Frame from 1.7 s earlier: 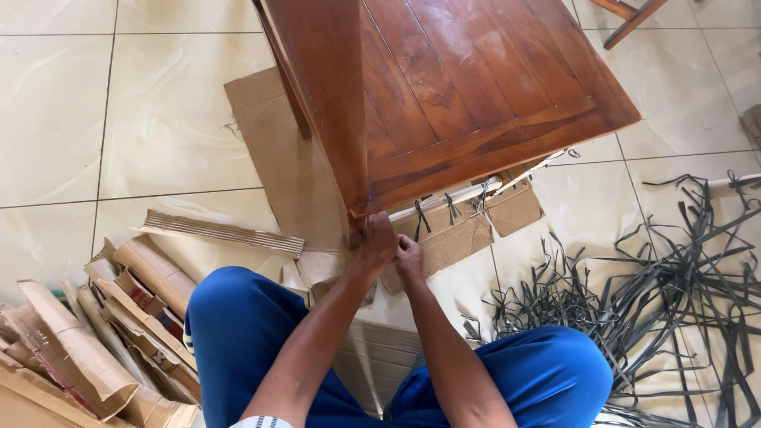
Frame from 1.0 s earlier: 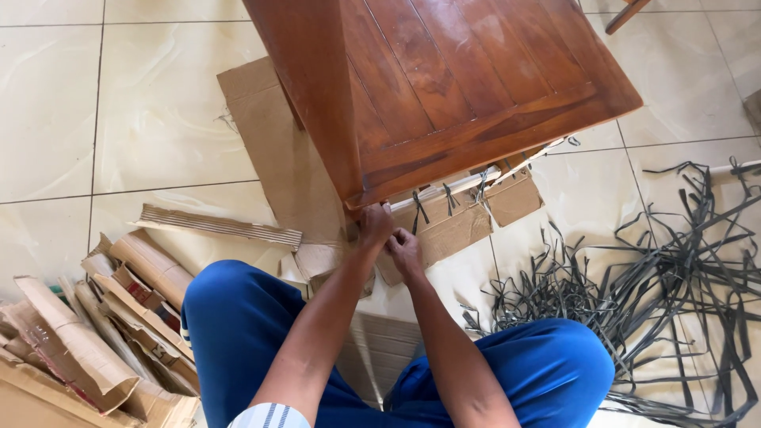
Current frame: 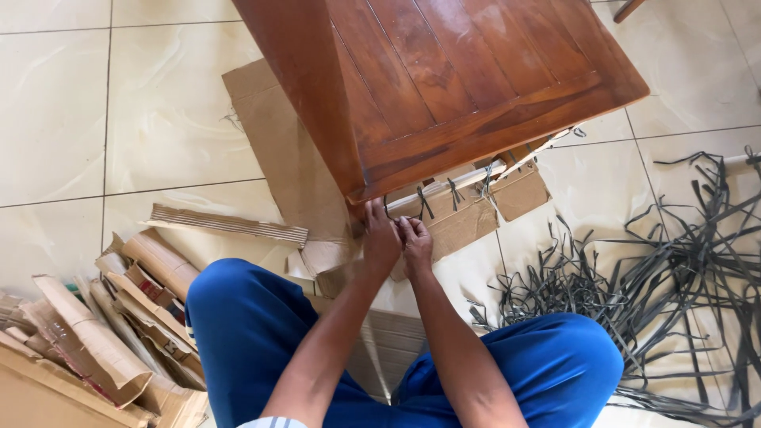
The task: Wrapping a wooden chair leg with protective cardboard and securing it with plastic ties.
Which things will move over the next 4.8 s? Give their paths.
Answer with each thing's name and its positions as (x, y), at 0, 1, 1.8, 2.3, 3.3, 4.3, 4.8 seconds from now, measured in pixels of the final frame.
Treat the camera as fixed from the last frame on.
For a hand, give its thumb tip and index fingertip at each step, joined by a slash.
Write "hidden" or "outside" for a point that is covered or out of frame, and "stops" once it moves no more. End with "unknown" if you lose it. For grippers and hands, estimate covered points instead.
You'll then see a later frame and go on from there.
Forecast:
left hand: (391, 226)/(379, 195) (377, 240)/(386, 213) (382, 242)/(387, 216) stops
right hand: (404, 219)/(404, 218) (398, 218)/(397, 221) (391, 207)/(398, 205) (391, 213)/(390, 210) (391, 227)/(390, 226) (390, 215)/(389, 215) (388, 222)/(387, 219)

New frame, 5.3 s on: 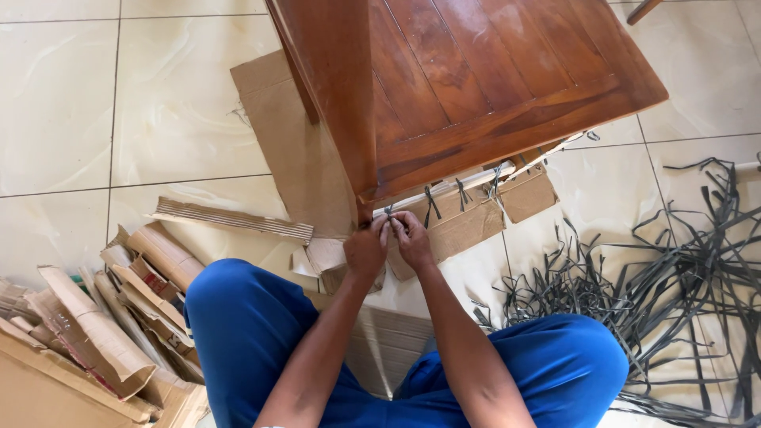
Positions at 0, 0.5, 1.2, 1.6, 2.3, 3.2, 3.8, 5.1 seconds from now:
wooden chair: (446, 74) (446, 74) (446, 74) (446, 74) (437, 68) (464, 51) (467, 68) (453, 66)
corrugated cardboard strip: (234, 220) (234, 220) (234, 220) (234, 220) (234, 220) (234, 220) (234, 220) (280, 251)
dark plastic tie: (389, 212) (390, 215) (389, 213) (389, 209) (442, 189) stops
left hand: (386, 227)/(385, 221) (383, 225)/(381, 223) (381, 224)/(383, 220) (380, 218)/(380, 222) (349, 181)/(338, 151) (406, 169)/(421, 146) (406, 207)/(415, 189) (363, 235)/(361, 227)
right hand: (394, 221)/(390, 219) (392, 225)/(392, 219) (403, 224)/(404, 222) (418, 207)/(418, 204) (433, 179)/(485, 157) (506, 122)/(546, 109) (536, 150)/(519, 143) (395, 250)/(394, 236)

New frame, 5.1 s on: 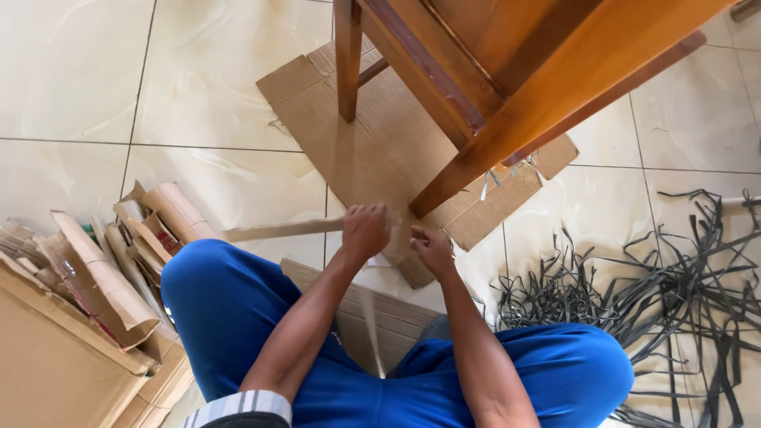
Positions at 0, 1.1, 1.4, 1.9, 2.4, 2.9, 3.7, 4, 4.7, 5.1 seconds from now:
corrugated cardboard strip: (307, 227) (489, 203) (491, 196) (482, 199) (478, 202) (474, 199) (461, 196) stops
dark plastic tie: hidden hidden hidden hidden hidden hidden hidden (484, 281) (486, 258) (473, 256)
left hand: (383, 224)/(382, 216) (465, 201)/(471, 183) (480, 198)/(468, 161) (471, 206)/(447, 172) (469, 215)/(453, 195) (465, 211)/(451, 197) (460, 265)/(450, 271) (455, 292)/(451, 289) (477, 255)/(477, 265) (472, 248)/(470, 252)
right hand: (411, 244)/(411, 229) (468, 210)/(489, 193) (471, 202)/(494, 187) (465, 205)/(498, 185) (464, 211)/(490, 191) (466, 215)/(480, 197) (489, 238)/(493, 234) (498, 277)/(505, 277) (496, 257)/(500, 250) (473, 266)/(471, 264)

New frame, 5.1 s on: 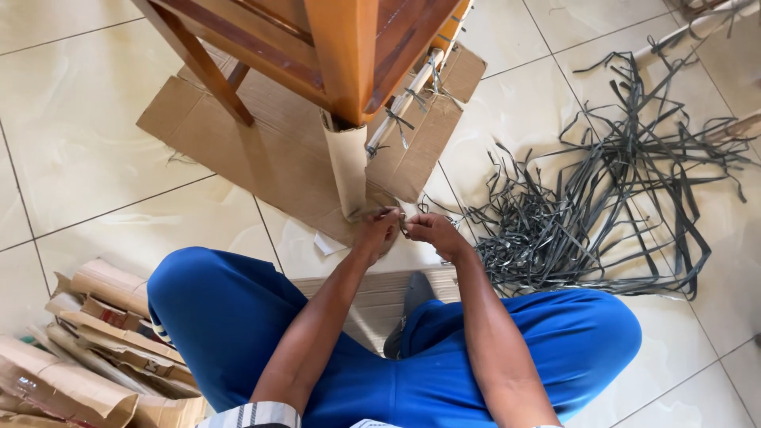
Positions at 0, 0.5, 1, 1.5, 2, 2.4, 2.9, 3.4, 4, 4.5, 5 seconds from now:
corrugated cardboard strip: (348, 168) (348, 168) (354, 173) (351, 170) (345, 168) (335, 179) (334, 180) (339, 179) stops
dark plastic tie: (403, 219) (415, 168) (398, 173) (389, 168) (375, 156) (367, 155) (367, 153) (349, 162) (355, 169) (353, 171) (354, 180)
left hand: (398, 212)/(400, 216) (374, 208)/(369, 210) (364, 186)/(333, 163) (369, 176)/(336, 145) (360, 175)/(334, 143) (320, 156)/(307, 127) (327, 150)/(333, 139) (330, 168)/(330, 172) (343, 172)/(345, 174) (350, 179)/(354, 182) (351, 177)/(353, 181)
right hand: (406, 228)/(405, 226) (460, 179)/(458, 186) (405, 180)/(398, 179) (396, 178)/(391, 174) (354, 173)/(368, 138) (333, 164)/(355, 161) (339, 162)/(362, 168) (342, 159)/(367, 170) (362, 170)/(372, 147) (362, 182)/(353, 174) (358, 201)/(350, 202)

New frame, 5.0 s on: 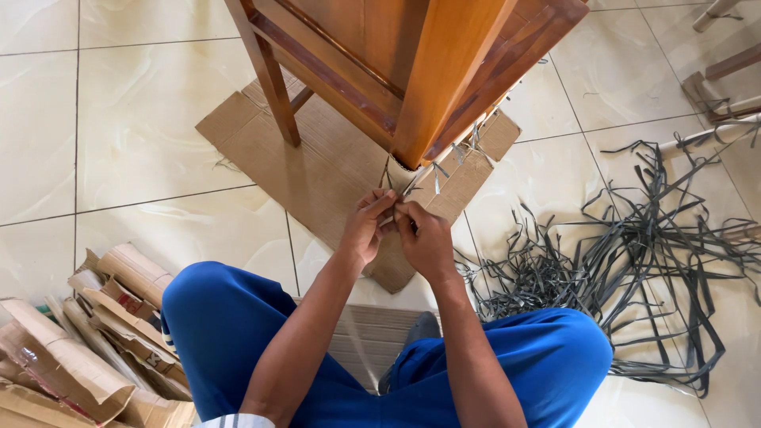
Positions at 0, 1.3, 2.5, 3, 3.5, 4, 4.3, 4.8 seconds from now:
dark plastic tie: (397, 195) (400, 186) (396, 182) (392, 187) (399, 183) (408, 179) (409, 179) (410, 185)
left hand: (392, 192)/(393, 196) (390, 209)/(392, 193) (397, 190)/(398, 189) (388, 198)/(388, 196) (377, 183)/(380, 186) (377, 165)/(381, 169) (380, 180)/(384, 186) (395, 203)/(393, 209)
right hand: (401, 215)/(393, 214) (409, 189)/(402, 189) (405, 190)/(403, 187) (401, 197)/(396, 192) (410, 189)/(412, 188) (420, 183)/(419, 184) (421, 178)/(419, 179) (426, 191)/(421, 193)

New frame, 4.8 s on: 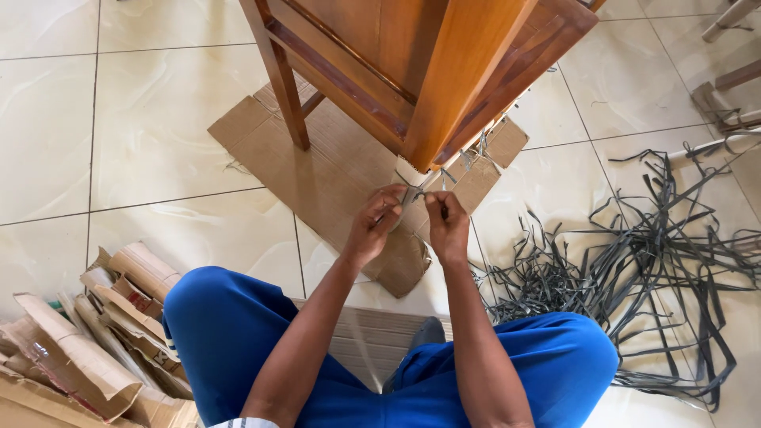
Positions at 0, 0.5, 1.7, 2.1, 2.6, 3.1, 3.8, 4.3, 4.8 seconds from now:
left hand: (400, 209)/(399, 215) (414, 217)/(413, 219) (396, 195)/(404, 198) (403, 195)/(403, 194) (405, 204)/(406, 198) (402, 207)/(404, 200) (404, 206)/(402, 204) (402, 207)/(398, 205) (405, 236)/(403, 232)
right hand: (431, 197)/(426, 199) (420, 216)/(416, 208) (413, 200)/(410, 197) (412, 202)/(414, 196) (415, 204)/(408, 197) (412, 208)/(408, 197) (429, 188)/(426, 193) (441, 186)/(439, 186) (474, 197)/(473, 186)

